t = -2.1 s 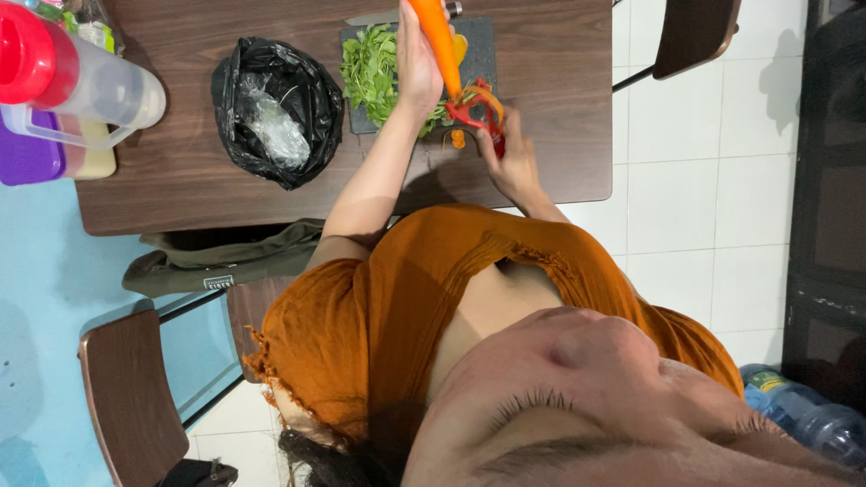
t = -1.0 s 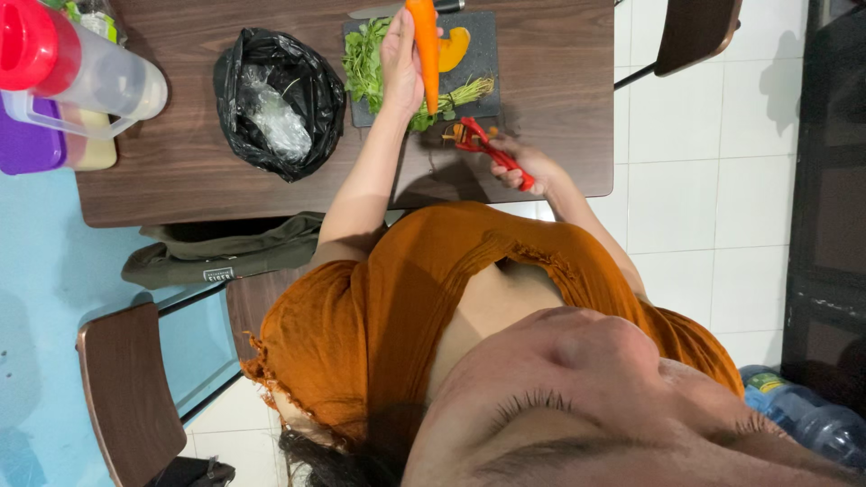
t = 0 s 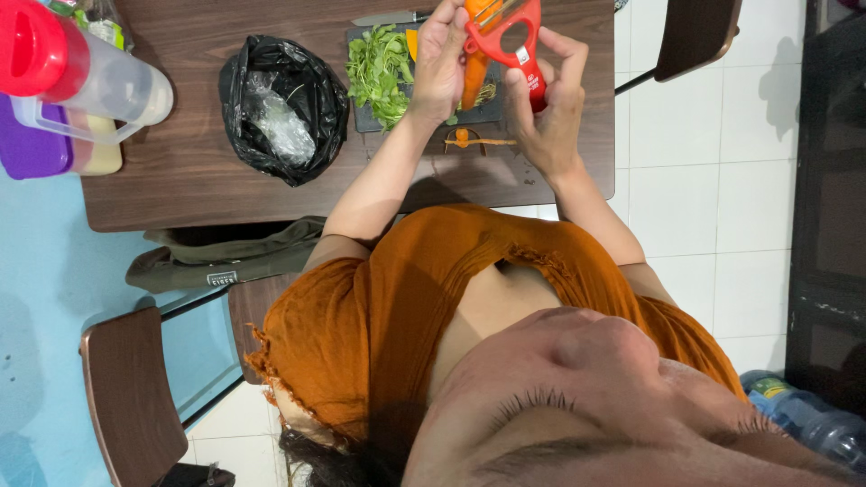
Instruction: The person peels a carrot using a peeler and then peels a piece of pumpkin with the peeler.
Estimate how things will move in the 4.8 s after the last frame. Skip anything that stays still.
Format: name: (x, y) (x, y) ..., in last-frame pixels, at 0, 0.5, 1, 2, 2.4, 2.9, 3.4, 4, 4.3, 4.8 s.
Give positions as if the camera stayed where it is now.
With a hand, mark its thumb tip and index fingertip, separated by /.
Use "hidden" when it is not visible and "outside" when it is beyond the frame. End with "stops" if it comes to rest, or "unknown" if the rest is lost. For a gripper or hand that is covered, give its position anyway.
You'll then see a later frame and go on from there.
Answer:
carrot: (478, 51) (485, 57) (478, 45) (436, 43) (440, 44) (445, 43) (469, 51) (475, 53) (478, 57) (465, 42)
red Y-shaped peeler: (521, 54) (523, 54) (506, 74) (476, 148) (490, 157) (512, 107) (513, 49) (514, 51) (512, 56) (499, 78)
left hand: (459, 16)/(483, 2) (466, 16)/(489, 2) (449, 2)/(473, 4) (396, 9)/(423, 10) (410, 13)/(430, 6) (421, 9)/(443, 4) (452, 16)/outside (455, 16)/(472, 0) (459, 23)/(474, 4) (440, 7)/(447, 1)
right hand: (512, 68)/(541, 35) (513, 66)/(540, 35) (506, 84)/(529, 54) (481, 154)/(491, 149) (495, 147)/(481, 152) (515, 116)/(516, 102) (505, 63)/(532, 36) (507, 61)/(529, 35) (508, 66)/(528, 41) (497, 89)/(513, 65)

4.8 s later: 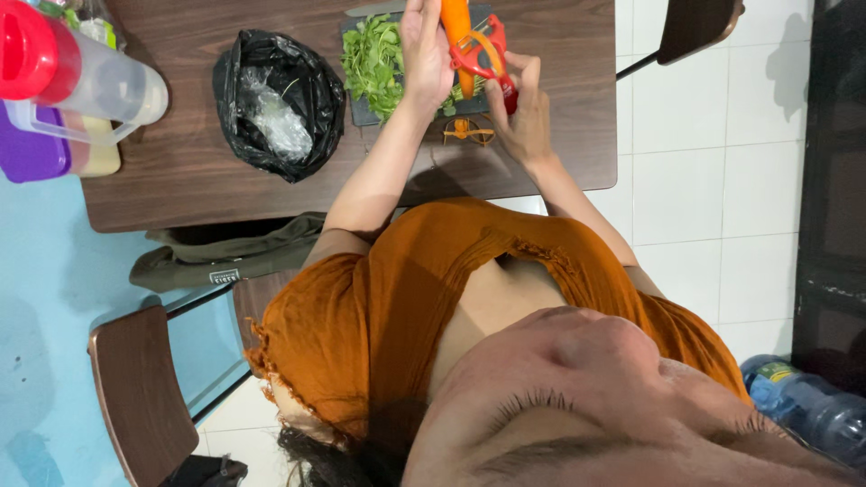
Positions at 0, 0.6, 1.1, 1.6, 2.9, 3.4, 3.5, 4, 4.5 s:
carrot: (459, 34) (437, 30) (428, 36) (441, 38) (472, 47) (473, 51) (469, 47) (446, 27) (437, 29)
red Y-shaped peeler: (494, 70) (487, 121) (492, 149) (510, 127) (514, 46) (502, 73) (500, 81) (483, 116) (489, 144)
left hand: outside outside outside (420, 2)/outside (458, 16)/outside (452, 22)/(475, 4) (446, 18)/(469, 1) outside outside
right hand: (492, 81)/(508, 57) (484, 129)/(500, 115) (496, 140)/(488, 149) (518, 114)/(511, 117) (506, 58)/(529, 26) (500, 79)/(518, 53) (496, 89)/(515, 65) (483, 126)/(497, 103) (490, 131)/(479, 137)

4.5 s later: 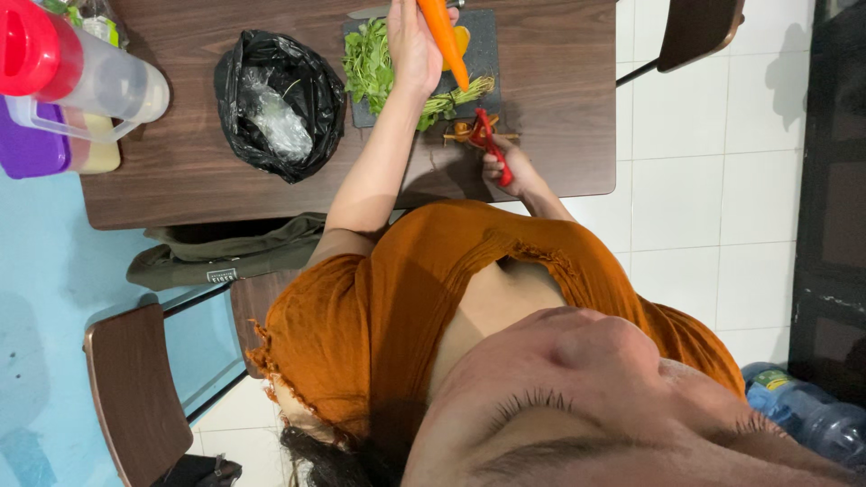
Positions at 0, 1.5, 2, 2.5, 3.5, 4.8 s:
carrot: (442, 31) (469, 98) (466, 111) (459, 109) (492, 35) (478, 23)
red Y-shaped peeler: (491, 146) (532, 90) (527, 95) (527, 113) (544, 37) (513, 77)
left hand: outside (498, 96)/(495, 61) (491, 124)/(490, 96) (473, 129)/(457, 100) (484, 2)/outside outside
right hand: (492, 134)/(481, 139) (552, 86)/(519, 82) (545, 93)/(512, 81) (536, 103)/(519, 85) (539, 56)/(565, 18) (512, 88)/(530, 61)

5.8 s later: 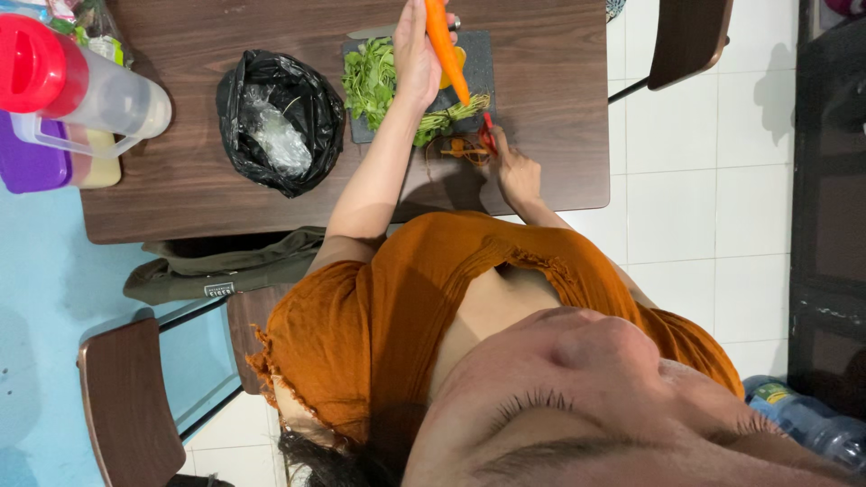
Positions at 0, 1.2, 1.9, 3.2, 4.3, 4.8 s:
carrot: (444, 47) (451, 66) (460, 116) (494, 59) (491, 54) (478, 36)
red Y-shaped peeler: (489, 134) (519, 107) (560, 80) (539, 62) (538, 60) (511, 87)
left hand: (417, 4)/outside (464, 31)/(464, 21) (476, 128)/(472, 106) (490, 38)/(502, 6) (489, 42)/outside (462, 7)/(468, 1)
right hand: (494, 157)/(496, 129) (521, 130)/(531, 85) (553, 100)/(584, 60) (536, 75)/(558, 39) (532, 71)/(555, 34) (510, 98)/(527, 66)

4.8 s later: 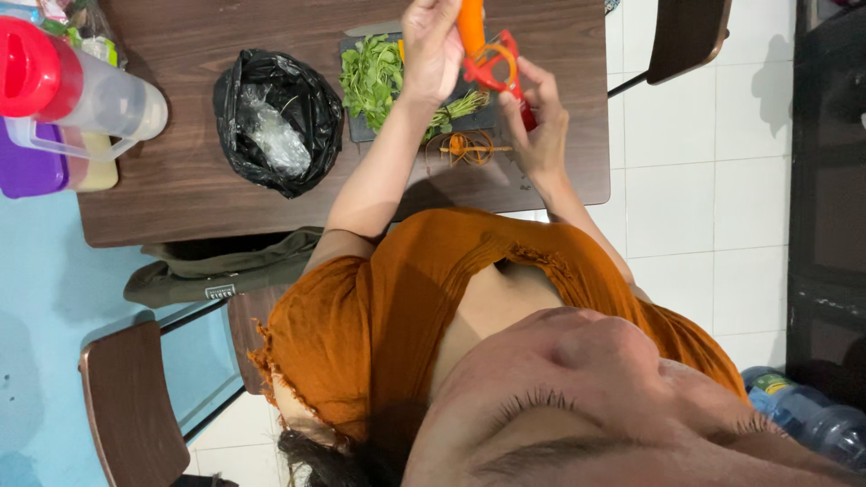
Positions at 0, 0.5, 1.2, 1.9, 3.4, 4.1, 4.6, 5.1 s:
carrot: (472, 30) (436, 29) (449, 44) (482, 41) (433, 35) (437, 50) (448, 81) (460, 80)
red Y-shaped peeler: (506, 81) (490, 131) (516, 80) (524, 60) (495, 131) (491, 127) (520, 83) (515, 86)
left hand: outside outside (441, 26)/(448, 4) (470, 32)/outside outside outside/(423, 3) (485, 55)/(472, 50) (490, 45)/(483, 37)
right hand: (505, 93)/(522, 60) (487, 141)/(502, 115) (510, 91)/(531, 57) (516, 73)/(550, 26) (488, 143)/(504, 113) (496, 146)/(494, 115) (509, 108)/(535, 62) (505, 114)/(529, 67)

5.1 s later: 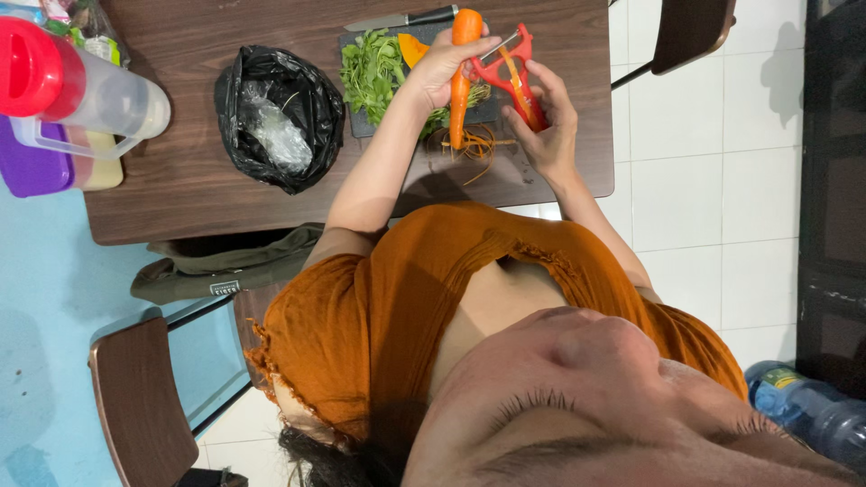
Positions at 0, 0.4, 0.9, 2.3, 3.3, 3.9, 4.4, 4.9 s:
carrot: (461, 76) (432, 97) (437, 124) (479, 57) (482, 52) (478, 45) hidden hidden
red Y-shaped peeler: (517, 81) (527, 80) (530, 75) (518, 61) (523, 56) (509, 63) (491, 86) (491, 119)
left hand: (492, 39)/(485, 32) (461, 71)/(446, 61) (454, 127)/(438, 112) (464, 22)/outside (467, 30)/(481, 0) (459, 13)/outside unknown
right hand: (506, 110)/(531, 62) (516, 107)/(543, 59) (519, 104)/(548, 55) (514, 78)/(542, 34) (515, 72)/(542, 26) (509, 79)/(529, 33) (494, 103)/(507, 63) (491, 140)/(495, 111)

